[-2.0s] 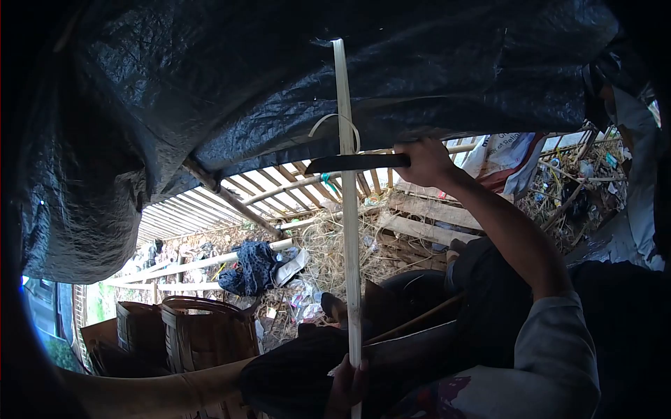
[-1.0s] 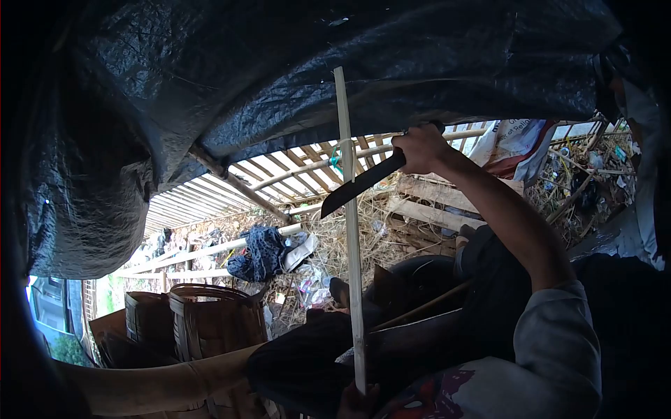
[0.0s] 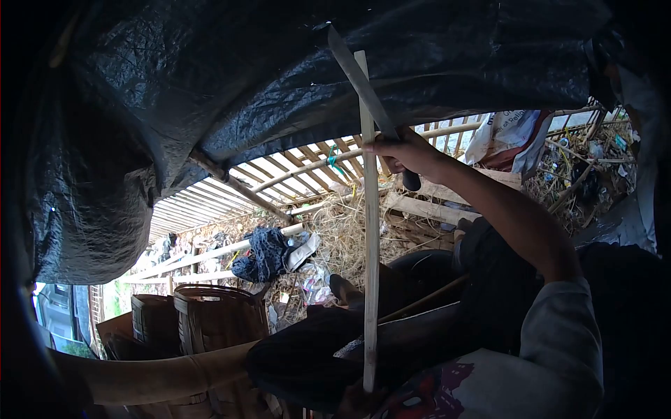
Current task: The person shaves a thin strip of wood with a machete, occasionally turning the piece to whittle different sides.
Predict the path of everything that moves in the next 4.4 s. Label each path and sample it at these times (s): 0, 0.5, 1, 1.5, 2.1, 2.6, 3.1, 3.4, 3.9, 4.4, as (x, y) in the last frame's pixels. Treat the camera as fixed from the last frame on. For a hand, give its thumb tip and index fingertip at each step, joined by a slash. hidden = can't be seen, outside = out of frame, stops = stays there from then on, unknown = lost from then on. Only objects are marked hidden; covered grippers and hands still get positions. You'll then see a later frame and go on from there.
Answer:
long pale wood strip: (372, 225) (386, 234) (371, 255) (351, 285) (357, 266) (349, 279) (349, 275) (347, 279) (347, 265) hidden
dark-bladed machete: (375, 107) (386, 118) (361, 180) (339, 265) (362, 277) (364, 261) (383, 172) (381, 164) (354, 175) (351, 161)
left hand: (361, 386)/(369, 376) (383, 297)/(391, 292) (366, 338)/(374, 339) (348, 304)/(358, 307) (353, 292)/(364, 295) (345, 290)/(355, 288) (349, 288)/(354, 292) (345, 287)/(350, 294) (347, 289)/(352, 298) unknown
right hand: (368, 145)/(372, 155) (376, 142)/(382, 153) (368, 207)/(383, 212) (358, 282)/(379, 280) (380, 272)/(378, 255) (378, 247)/(379, 233) (403, 169)/(412, 165) (398, 165)/(410, 160) (375, 177)/(382, 172) (371, 157)/(379, 149)

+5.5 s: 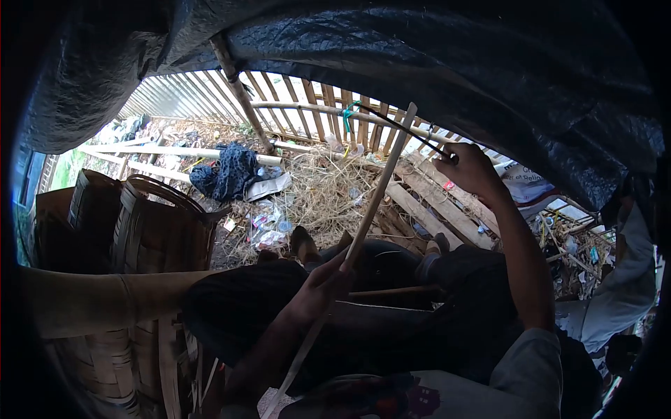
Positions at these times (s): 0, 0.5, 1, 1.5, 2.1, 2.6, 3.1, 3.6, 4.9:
long pale wood strip: (354, 249) (353, 255) (379, 258) (364, 253) (362, 253) (355, 238) (357, 260) (372, 257) (357, 235)
dark-bladed machete: (414, 134) (403, 135) (453, 115) (358, 227) (350, 287) (359, 249) (400, 179) (446, 147) (391, 176)
left hand: (345, 262)/(359, 256) (355, 271)/(362, 255) (362, 301)/(373, 288) (351, 267)/(358, 282) (344, 264)/(356, 282) (337, 260)/(345, 286) (342, 270)/(341, 296) (350, 277)/(350, 295) (343, 268)/(343, 278)
right hand: (435, 160)/(449, 163) (382, 170)/(398, 179) (432, 121)/(437, 132) (393, 244)/(407, 229) (369, 283)/(377, 266) (386, 251)/(395, 236) (422, 194)/(431, 197) (449, 168)/(459, 169) (418, 195)/(426, 192)

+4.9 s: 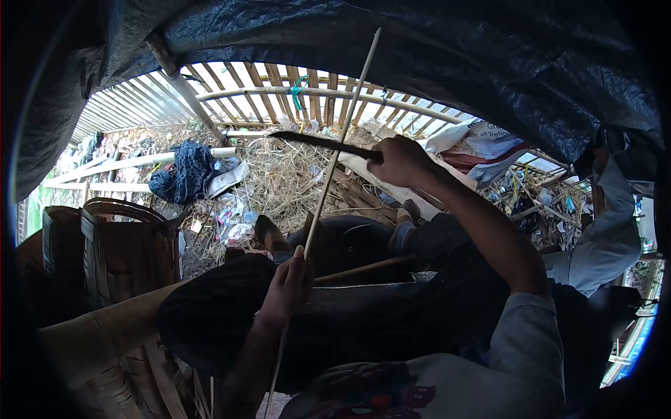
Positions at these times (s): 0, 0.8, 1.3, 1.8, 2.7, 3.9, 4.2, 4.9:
long pale wood strip: (316, 218) (306, 229) (312, 236) (321, 230) (322, 227) (319, 232) (319, 231) (321, 221)
dark-bladed machete: (344, 148) (327, 184) (411, 98) (357, 103) (328, 229) (328, 190) (329, 238) (330, 191)
left hand: (307, 256)/(309, 267) (300, 268)/(299, 249) (306, 249)/(312, 267) (325, 269)/(324, 266) (323, 272)/(318, 268) (321, 272)/(317, 261) (324, 270)/(318, 249) (324, 267)/(320, 270)
right hand: (377, 165)/(384, 160) (365, 178)/(371, 170) (398, 110)/(409, 118) (337, 135)/(352, 145) (360, 229)/(369, 217) (356, 201)/(367, 193) (352, 235)/(361, 222) (356, 201)/(368, 193)

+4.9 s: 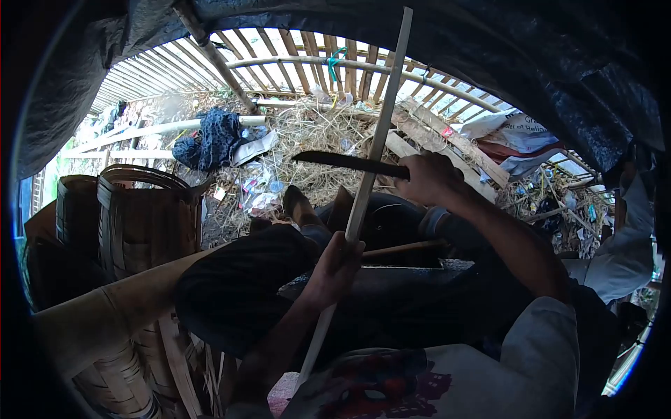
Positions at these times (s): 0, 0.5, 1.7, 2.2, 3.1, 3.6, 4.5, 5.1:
long pale wood strip: (363, 197) (360, 201) (355, 206) (353, 215) (359, 205) (354, 190) (372, 190) (358, 192)
dark-bladed machete: (372, 167) (356, 223) (369, 202) (401, 142) (486, 102) (474, 111) (395, 164) (378, 172)
left hand: (361, 246)/(357, 249) (356, 247)/(353, 230) (354, 245)/(345, 245) (352, 252)/(344, 253) (334, 286)/(329, 285) (339, 272)/(338, 261) (361, 253)/(364, 250) (349, 257)/(350, 252)
right hand: (400, 179)/(411, 172) (386, 221)/(396, 209) (403, 196)/(409, 183) (434, 153)/(440, 149) (491, 125)/(498, 124) (490, 146)/(496, 135) (428, 181)/(431, 167) (414, 180)/(421, 166)

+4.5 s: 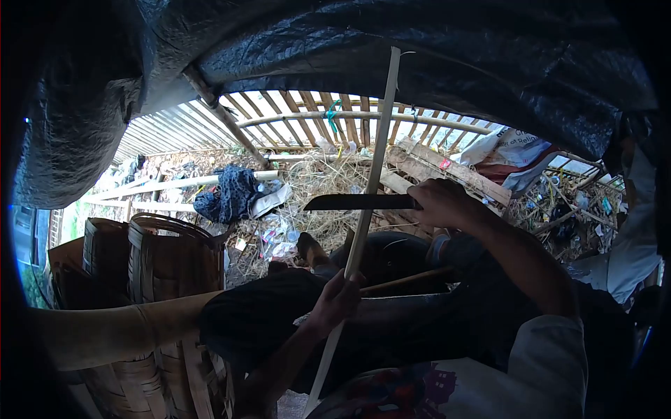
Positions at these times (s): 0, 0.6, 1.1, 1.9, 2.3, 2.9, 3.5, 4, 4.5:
long pale wood strip: (363, 225) (353, 229) (357, 224) (357, 227) (364, 236) (388, 245) (387, 244) (379, 234) (350, 226)
dark-bladed machete: (383, 201) (370, 210) (373, 203) (384, 190) (415, 145) (466, 121) (453, 119) (477, 119) (398, 149)
left hand: (358, 279)/(361, 277) (350, 285)/(351, 281) (351, 287)/(350, 287) (349, 294)/(347, 296) (351, 299)/(350, 301) (359, 316)/(356, 317) (360, 317)/(358, 315) (357, 299)/(363, 301) (340, 277)/(352, 274)
right hand: (413, 211)/(415, 198) (401, 212)/(407, 199) (404, 208)/(408, 196) (419, 191)/(420, 180) (443, 158)/(448, 155) (480, 137)/(486, 136) (466, 136)/(474, 132) (478, 132)/(486, 126) (424, 169)/(428, 158)

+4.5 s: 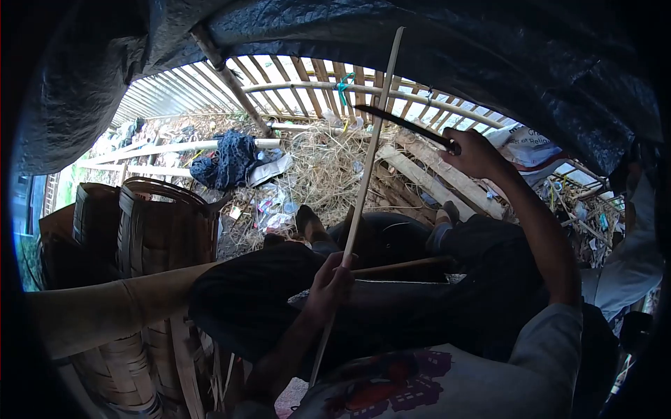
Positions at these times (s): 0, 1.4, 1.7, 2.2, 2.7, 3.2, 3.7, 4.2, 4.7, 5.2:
long pale wood strip: (360, 204) (364, 221) (364, 215) (359, 219) (362, 235) (365, 222) (353, 223) (357, 210) (353, 215) (374, 221)
dark-bladed machete: (417, 129) (353, 255) (364, 254) (367, 246) (410, 146) (372, 244) (382, 193) (378, 219) (380, 206) (388, 199)
left hand: (344, 258)/(356, 256) (354, 272)/(359, 265) (354, 275)/(357, 268) (351, 272)/(348, 265) (353, 283)/(348, 282) (357, 272)/(352, 270) (349, 275)/(343, 276) (354, 271)/(348, 273) (352, 277)/(343, 274) (361, 276)/(358, 274)
right hand: (442, 153)/(447, 142) (382, 254)/(388, 237) (398, 248)/(401, 231) (402, 240)/(404, 220) (442, 164)/(448, 159) (406, 235)/(411, 220) (419, 200)/(427, 188) (411, 220)/(419, 209) (417, 206)/(428, 194) (422, 202)/(432, 193)

